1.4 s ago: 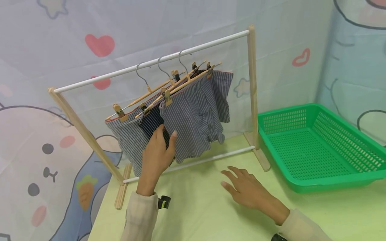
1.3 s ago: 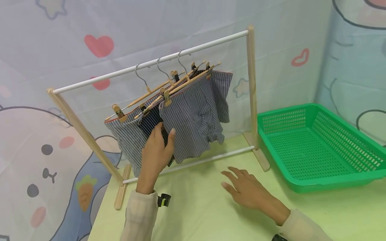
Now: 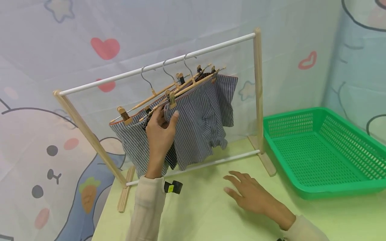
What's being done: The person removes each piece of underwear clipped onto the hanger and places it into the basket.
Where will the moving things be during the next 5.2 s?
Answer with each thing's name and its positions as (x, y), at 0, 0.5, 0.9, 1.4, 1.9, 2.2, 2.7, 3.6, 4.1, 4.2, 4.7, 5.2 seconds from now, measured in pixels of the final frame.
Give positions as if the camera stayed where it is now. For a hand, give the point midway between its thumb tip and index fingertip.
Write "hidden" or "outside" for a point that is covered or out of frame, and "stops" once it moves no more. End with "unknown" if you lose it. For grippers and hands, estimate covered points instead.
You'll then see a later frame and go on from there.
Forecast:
grey striped underwear: (198, 120) (198, 120) (200, 121) (199, 120) (202, 122) (202, 119) (202, 113) (207, 126) (210, 137) (212, 139) (214, 147) (215, 150)
wooden clip hanger: (195, 85) (195, 85) (195, 85) (195, 86) (197, 86) (197, 84) (194, 80) (200, 93) (204, 105) (206, 108) (207, 117) (208, 121)
left hand: (178, 109) (178, 103) (179, 100) (183, 101) (181, 99) (181, 99) (180, 98) (183, 108) (185, 119) (186, 122) (188, 131) (187, 134)
right hand: (227, 178) (227, 174) (228, 173) (230, 172) (231, 170) (232, 169) (233, 168) (236, 164) (240, 159) (240, 159) (239, 157) (242, 146)

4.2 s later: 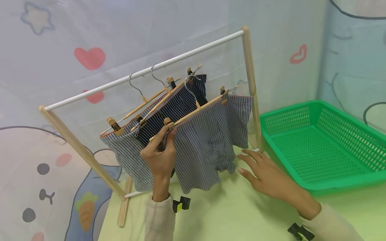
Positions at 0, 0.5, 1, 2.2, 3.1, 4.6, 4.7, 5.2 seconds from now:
grey striped underwear: (207, 142) (211, 150) (213, 153) (216, 161) (217, 168) (224, 174) stops
wooden clip hanger: (199, 110) (201, 120) (202, 124) (213, 133) (212, 140) (211, 149) stops
left hand: (179, 126) (182, 135) (182, 139) (186, 144) (183, 145) (186, 154) stops
right hand: (239, 160) (238, 158) (240, 147) (242, 121) (241, 128) (243, 136) stops

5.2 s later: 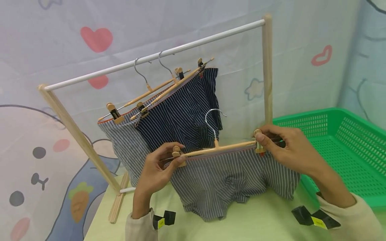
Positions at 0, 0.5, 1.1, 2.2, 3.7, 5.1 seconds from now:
right hand: (254, 136) (254, 134) (255, 133) (255, 130) (257, 131) (260, 131)

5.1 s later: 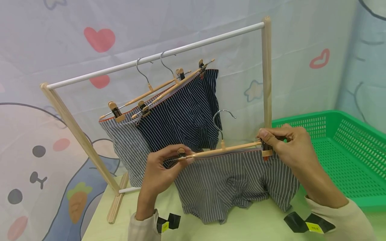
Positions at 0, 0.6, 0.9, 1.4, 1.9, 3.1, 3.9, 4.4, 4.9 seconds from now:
grey striped underwear: (233, 181) (223, 191) (226, 208) stops
right hand: (260, 131) (258, 132) (259, 131) (260, 131) (259, 131) (252, 143) (253, 140) stops

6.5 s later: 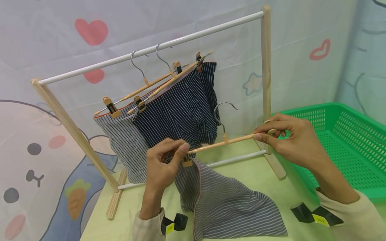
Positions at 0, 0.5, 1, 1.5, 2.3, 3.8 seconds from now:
grey striped underwear: (227, 204) (226, 204) (226, 204) (227, 207) (232, 217) (232, 217)
left hand: (193, 145) (193, 146) (193, 146) (194, 146) (196, 145) (200, 150)
right hand: (255, 135) (256, 135) (256, 136) (256, 136) (258, 136) (255, 125)

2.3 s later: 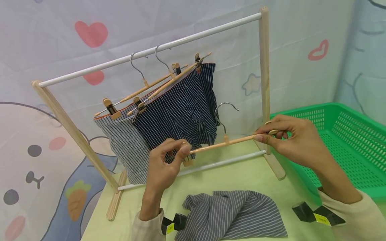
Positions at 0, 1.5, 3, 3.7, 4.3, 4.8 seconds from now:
wooden clip hanger: (227, 143) (221, 141) (196, 81) (197, 66) (202, 70) (202, 71)
left hand: (196, 146) (200, 150) (186, 96) (188, 81) (192, 84) (190, 80)
right hand: (256, 136) (254, 125) (244, 139) stops

